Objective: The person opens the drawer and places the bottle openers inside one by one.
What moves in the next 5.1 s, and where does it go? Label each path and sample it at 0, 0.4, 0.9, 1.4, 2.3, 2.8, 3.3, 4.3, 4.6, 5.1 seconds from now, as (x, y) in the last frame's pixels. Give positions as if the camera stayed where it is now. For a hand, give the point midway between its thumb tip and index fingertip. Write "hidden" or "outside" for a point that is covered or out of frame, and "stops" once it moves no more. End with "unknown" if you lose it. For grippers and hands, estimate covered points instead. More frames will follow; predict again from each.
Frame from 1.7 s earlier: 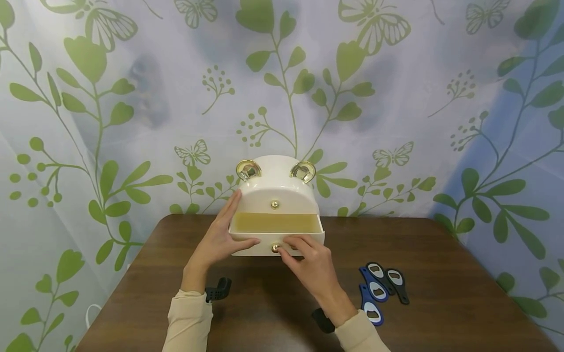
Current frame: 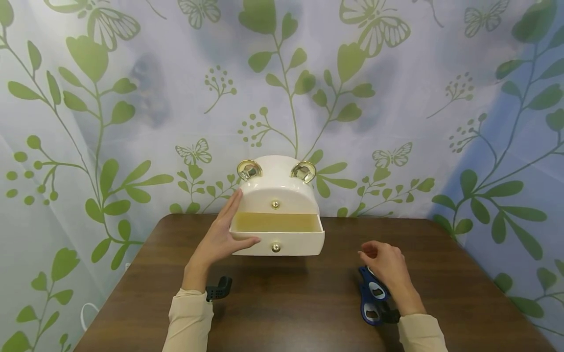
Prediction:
blue bottle opener: (374, 286) (374, 286) (370, 284) (367, 284) (358, 258) (352, 248) (347, 233) (332, 220) (324, 218) (310, 226)
right hand: (366, 252) (366, 266) (364, 272) (362, 272) (358, 244) (355, 235) (356, 222) (348, 210) (339, 211) (316, 223)

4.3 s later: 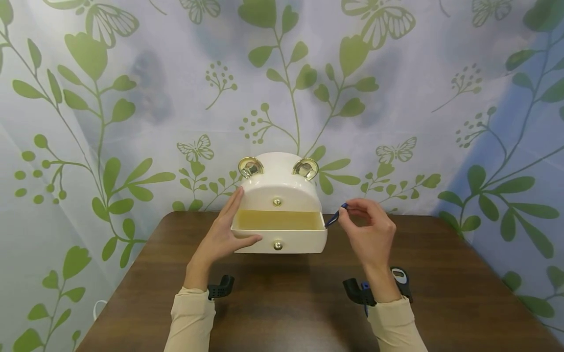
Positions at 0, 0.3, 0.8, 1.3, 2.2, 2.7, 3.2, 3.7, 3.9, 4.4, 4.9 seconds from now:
blue bottle opener: (334, 217) (326, 215) (311, 224) (305, 225) (273, 224) stops
right hand: (350, 207) (341, 208) (318, 221) (311, 222) (307, 222) (317, 220) (330, 223) (347, 236) (352, 242) (363, 265) (364, 283)

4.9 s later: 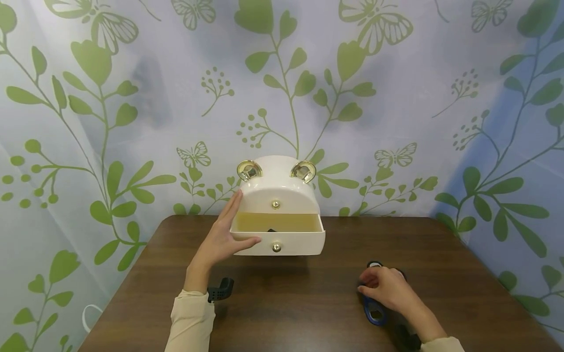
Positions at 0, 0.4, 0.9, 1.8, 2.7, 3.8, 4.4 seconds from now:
blue bottle opener: (372, 307) (372, 306) (373, 305) (360, 275) (350, 244) (329, 221) (316, 217)
right hand: (364, 288) (360, 291) (363, 293) (353, 263) (347, 231) (330, 213) (318, 209)

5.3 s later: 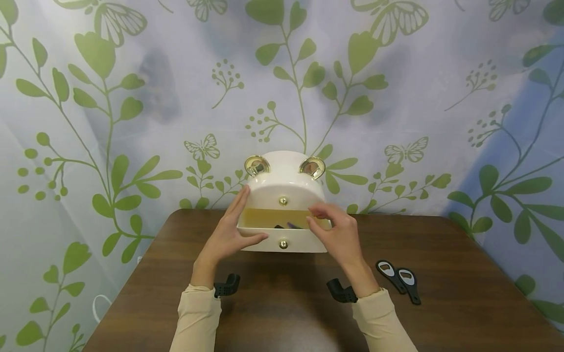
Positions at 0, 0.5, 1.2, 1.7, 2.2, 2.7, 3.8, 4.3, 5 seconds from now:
white middle drawer with gold knob: (284, 237) (284, 237) (284, 237) (284, 237) (283, 238) (284, 231) (283, 223) stops
right hand: (313, 215) (312, 218) (299, 236) (289, 250) (288, 248) (287, 241) (287, 227) (288, 240) (286, 247)

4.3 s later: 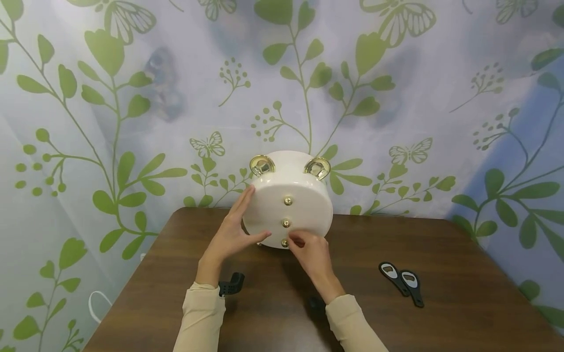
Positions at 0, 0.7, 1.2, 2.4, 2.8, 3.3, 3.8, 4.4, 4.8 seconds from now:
white rounded bottom drawer with gold knob: (285, 242) (285, 241) (285, 242) (286, 255) (284, 260) stops
right hand: (291, 238) (289, 245) (287, 244) (285, 266) (285, 271) (291, 270) (327, 260) (379, 251) (393, 262)

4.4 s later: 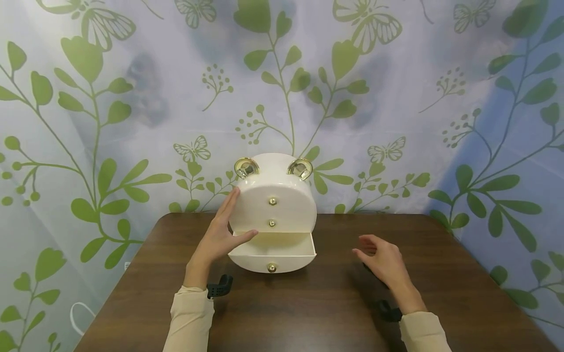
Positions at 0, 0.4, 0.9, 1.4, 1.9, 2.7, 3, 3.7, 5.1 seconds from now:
black bottle opener: (374, 265) (374, 263) (373, 264) (372, 263) (369, 255) (351, 233) (339, 230) (308, 229) (286, 252)
right hand: (361, 246) (375, 256) (375, 262) (374, 262) (369, 253) (352, 230) (339, 226) (308, 228) (291, 241)

